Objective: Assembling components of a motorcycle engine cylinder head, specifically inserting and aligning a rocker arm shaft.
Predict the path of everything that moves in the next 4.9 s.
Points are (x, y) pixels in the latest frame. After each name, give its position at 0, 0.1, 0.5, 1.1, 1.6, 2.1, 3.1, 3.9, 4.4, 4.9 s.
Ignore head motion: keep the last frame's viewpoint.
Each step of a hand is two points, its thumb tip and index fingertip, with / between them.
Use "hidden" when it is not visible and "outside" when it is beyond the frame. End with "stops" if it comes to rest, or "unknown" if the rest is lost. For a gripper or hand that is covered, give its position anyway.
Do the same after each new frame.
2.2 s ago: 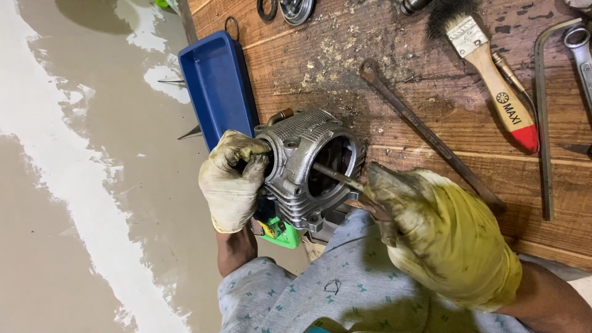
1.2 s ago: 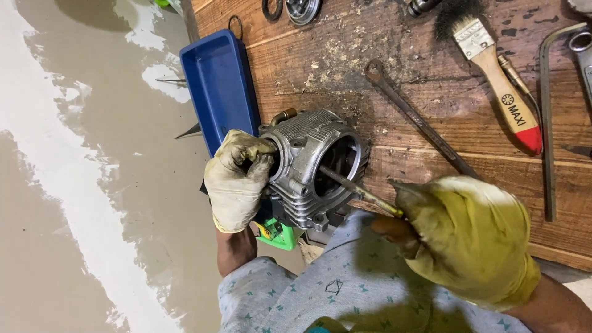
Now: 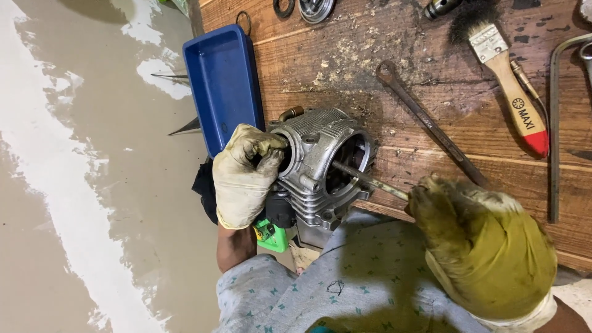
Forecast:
long steel bolt with rocker shaft: (372, 181) (371, 181) (376, 184) (378, 188) (381, 184) (381, 186) stops
left hand: (277, 143)/(277, 149) (278, 145)/(278, 148) (277, 146)/(279, 148) (274, 153)/(282, 149) (287, 161)/(286, 153) (284, 160)/(284, 156) (284, 159)/(282, 154) (283, 160)/(285, 152) (284, 160)/(279, 154) (284, 161)/(286, 156)
right hand: (427, 215)/(411, 186) (433, 220)/(419, 189) (423, 183)/(436, 199) (411, 215)/(412, 182) (418, 209)/(426, 191) (421, 206)/(424, 190) (431, 213)/(426, 187) (426, 209)/(426, 182) (420, 219)/(422, 181) (404, 210)/(423, 179)

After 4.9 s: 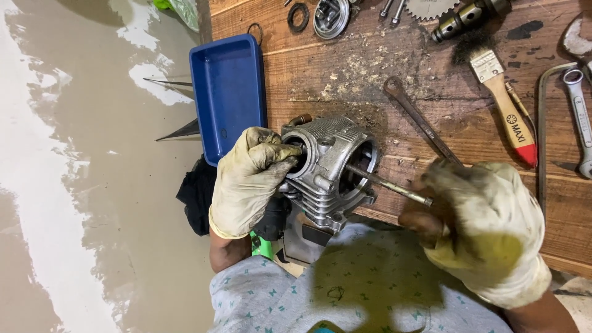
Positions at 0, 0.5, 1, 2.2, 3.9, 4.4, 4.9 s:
aluminium engine cylinder head: (328, 171) (328, 171) (328, 171) (321, 174) (326, 180) (336, 186) (338, 184)
long steel bolt with rocker shaft: (389, 185) (381, 183) (382, 182) (358, 185) (376, 208) (392, 231) (392, 231)
rusty brown ring wrench: (426, 125) (426, 125) (426, 125) (426, 125) (426, 125) (426, 125) (423, 137)
left hand: (293, 158)/(296, 152) (294, 157)/(293, 151) (294, 157)/(293, 150) (284, 152)/(276, 166) (295, 170)/(293, 148) (362, 181)/(363, 174) (354, 172)/(370, 161)
right hand: (409, 204)/(427, 175) (431, 210)/(424, 186) (423, 212)/(422, 175) (447, 199)/(428, 183) (459, 204)/(434, 180) (480, 195)/(462, 169) (461, 156)/(477, 183)

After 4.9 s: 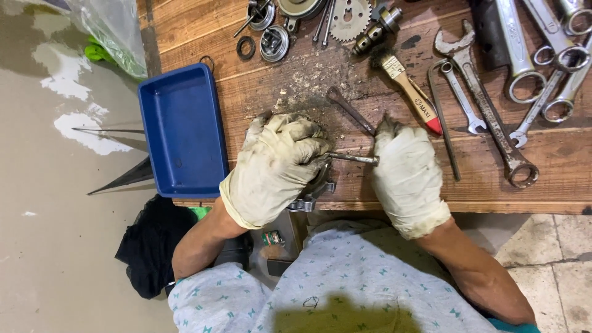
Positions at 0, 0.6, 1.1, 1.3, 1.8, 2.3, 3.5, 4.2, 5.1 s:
aluminium engine cylinder head: (302, 171) (305, 167) (305, 165) (305, 165) (304, 164) (303, 167) (269, 168) (279, 163) (283, 160)
long steel bolt with rocker shaft: (352, 158) (352, 158) (352, 158) (352, 158) (352, 158) (352, 158) (322, 146) (316, 140) (317, 140)
rusty brown ring wrench: (361, 118) (392, 154) (396, 153) (415, 154) (367, 140) (377, 118) (350, 109) stops
left hand: (313, 157)/(325, 147) (314, 152)/(320, 140) (316, 151)/(320, 138) (316, 150)/(319, 138) (315, 151)/(319, 139) (315, 150)/(317, 141) (249, 171)/(229, 140) (265, 155)/(244, 149) (271, 148)/(256, 158)
right hand: (390, 120)/(405, 141) (394, 178)/(397, 164) (392, 174)/(392, 161) (394, 174)/(394, 161) (380, 177)/(387, 151) (394, 149)/(394, 119) (376, 136)/(378, 125) (370, 134)/(375, 137) (357, 129)/(358, 126)

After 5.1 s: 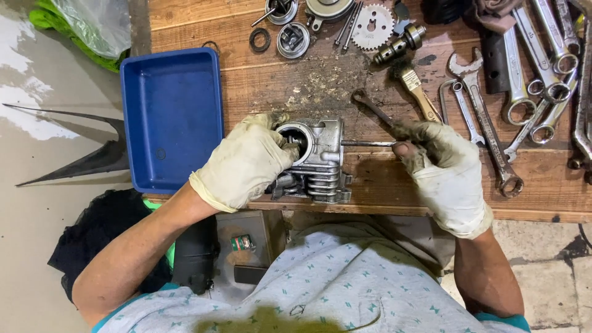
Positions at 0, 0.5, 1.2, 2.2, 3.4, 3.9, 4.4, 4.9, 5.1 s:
aluminium engine cylinder head: (311, 161) (312, 160) (312, 161) (312, 159) (312, 159) (301, 169) (300, 155) (322, 154) (312, 158)
long steel bolt with rocker shaft: (370, 143) (371, 143) (373, 143) (376, 143) (404, 104) (401, 118) stops
left hand: (300, 147)/(282, 157) (299, 148)/(282, 153) (301, 149)/(284, 148) (299, 154)/(283, 153) (292, 146)/(271, 161) (292, 158)/(298, 148) (257, 178)/(222, 129) (290, 158)/(283, 149) (280, 154)/(274, 153)
right hand: (394, 137)/(395, 134) (396, 146)/(401, 134) (392, 146)/(398, 135) (393, 147)/(397, 129) (445, 134)/(444, 124) (321, 229)/(300, 148) (308, 181)/(334, 116) (328, 165)/(367, 124) (332, 176)/(364, 126)

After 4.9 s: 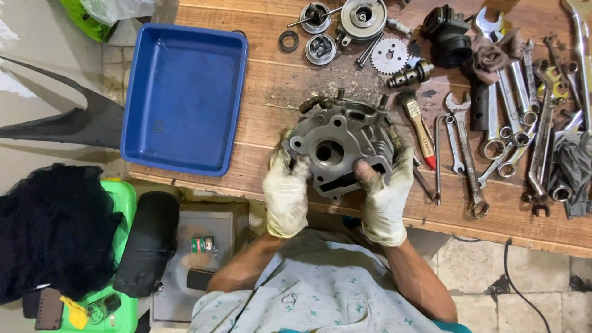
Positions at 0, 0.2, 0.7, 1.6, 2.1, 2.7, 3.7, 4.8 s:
aluminium engine cylinder head: (340, 148) (331, 150) (334, 149) (329, 170) (342, 149) (339, 172) stops
left hand: (308, 147)/(300, 139) (302, 141)/(295, 140) (305, 146)/(292, 123) (295, 173)/(277, 138) (301, 171)/(290, 129) (304, 211)/(291, 166) (294, 214)/(280, 156) (307, 210)/(292, 160)
right hand: (349, 157)/(386, 128) (348, 169)/(380, 131) (346, 173)/(368, 131) (340, 208)/(374, 163) (375, 172)/(373, 132) (371, 199)/(374, 161) (363, 221)/(370, 199) (376, 215)/(378, 201)

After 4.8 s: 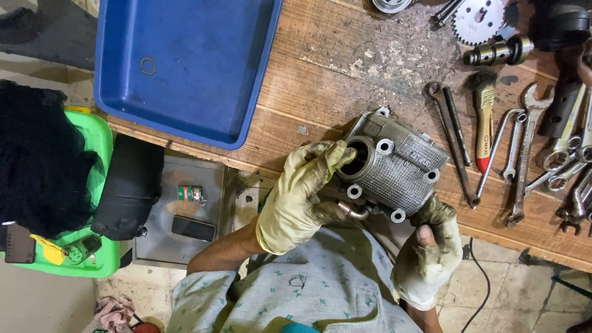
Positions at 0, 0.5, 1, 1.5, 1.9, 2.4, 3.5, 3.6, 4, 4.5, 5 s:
aluminium engine cylinder head: (390, 168) (390, 167) (395, 164) (406, 168) (398, 171) (431, 172) (417, 110) (414, 105) (431, 86) (438, 75) (427, 71)
left hand: (351, 216)/(342, 150) (356, 213)/(343, 146) (355, 206)/(341, 148) (343, 243)/(368, 163) (354, 210)/(368, 159) (361, 150)/(388, 120) (365, 135)/(345, 61) (356, 132)/(347, 68) (398, 74)/(380, 21) (395, 54)/outside (380, 46)/(363, 0)
right hand: (425, 227)/(425, 207) (420, 237)/(432, 219) (419, 231)/(436, 215) (403, 229)/(438, 185) (406, 203)/(428, 179) (463, 234)/(464, 175) (489, 124)/(501, 91) (487, 119)/(497, 87) (518, 60)/(504, 59) (537, 42)/(521, 84) (533, 39)/(515, 87)

